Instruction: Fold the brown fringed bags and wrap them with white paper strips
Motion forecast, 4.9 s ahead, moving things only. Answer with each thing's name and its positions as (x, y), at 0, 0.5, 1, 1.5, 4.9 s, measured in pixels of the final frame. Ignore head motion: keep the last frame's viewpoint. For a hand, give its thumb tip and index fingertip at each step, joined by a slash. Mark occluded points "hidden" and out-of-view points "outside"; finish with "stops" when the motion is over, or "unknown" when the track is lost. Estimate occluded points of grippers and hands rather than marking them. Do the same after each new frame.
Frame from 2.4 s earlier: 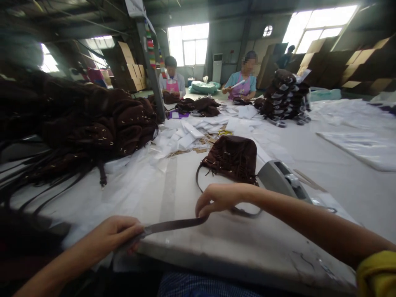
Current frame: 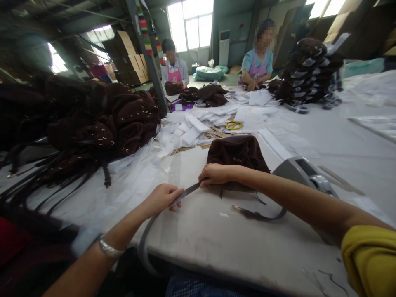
clear plastic strap sleeve: (150, 224) (152, 223) (160, 216) (161, 222) hidden
left hand: (186, 189)/(182, 202) (191, 189)/(188, 201) (188, 170)/(191, 185) (184, 200)/(178, 212) unknown
right hand: (202, 187)/(205, 187) (203, 188)/(204, 191) (196, 187)/(196, 188) (201, 190)/(189, 178) outside

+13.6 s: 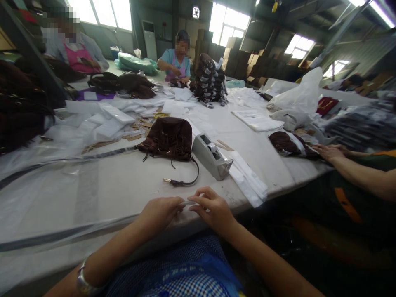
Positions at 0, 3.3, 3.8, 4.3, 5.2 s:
clear plastic strap sleeve: (43, 239) hidden hidden (29, 165) outside
right hand: (192, 207)/(190, 199) (254, 166)/(249, 155) unknown

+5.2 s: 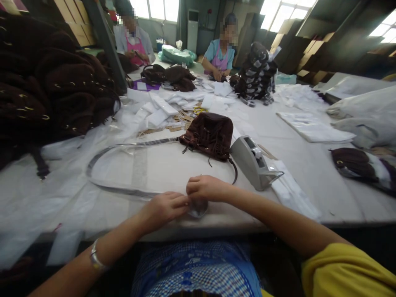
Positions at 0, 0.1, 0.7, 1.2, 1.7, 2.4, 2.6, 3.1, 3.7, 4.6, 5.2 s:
left hand: (185, 211)/(190, 210) (185, 208)/(191, 207) (185, 208)/(193, 205) (183, 207)/(194, 203) (181, 209)/(188, 205) (181, 204)/(189, 203) (181, 202)/(189, 199) (188, 205)/(189, 204) (189, 208)/(193, 209) (188, 203)/(196, 196) (190, 201)/(195, 191)
right hand: (191, 198)/(192, 199) (190, 196)/(189, 199) (194, 208)/(196, 205) (193, 205)/(196, 206) (199, 201)/(200, 203) (201, 200)/(201, 201) (204, 193)/(194, 195) (201, 203)/(193, 202) (194, 194)/(200, 187) (198, 204)/(192, 186) (201, 204)/(198, 202)

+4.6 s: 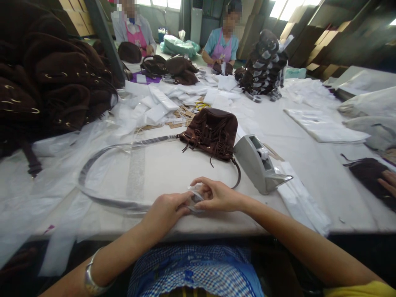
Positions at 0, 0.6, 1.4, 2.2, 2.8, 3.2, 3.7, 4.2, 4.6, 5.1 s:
clear plastic strap sleeve: (82, 179) (85, 178) (90, 174) (100, 165) (98, 173) (106, 173) (114, 172) (121, 173) (126, 175) (133, 177)
left hand: (188, 207)/(196, 200) (189, 205)/(195, 194) (190, 206)/(196, 190) (192, 201)/(199, 202) (198, 206)/(202, 205) (196, 206)/(201, 206) (196, 207)/(202, 204) (192, 210)/(202, 203) (193, 217)/(199, 209) (192, 218)/(206, 204)
right hand: (198, 209)/(192, 188) (201, 208)/(198, 206) (200, 207)/(201, 204) (211, 202)/(206, 204) (213, 211)/(207, 208) (213, 206)/(208, 208) (211, 207)/(207, 210) (210, 206)/(205, 206) (206, 213)/(200, 210) (208, 216)/(203, 213)

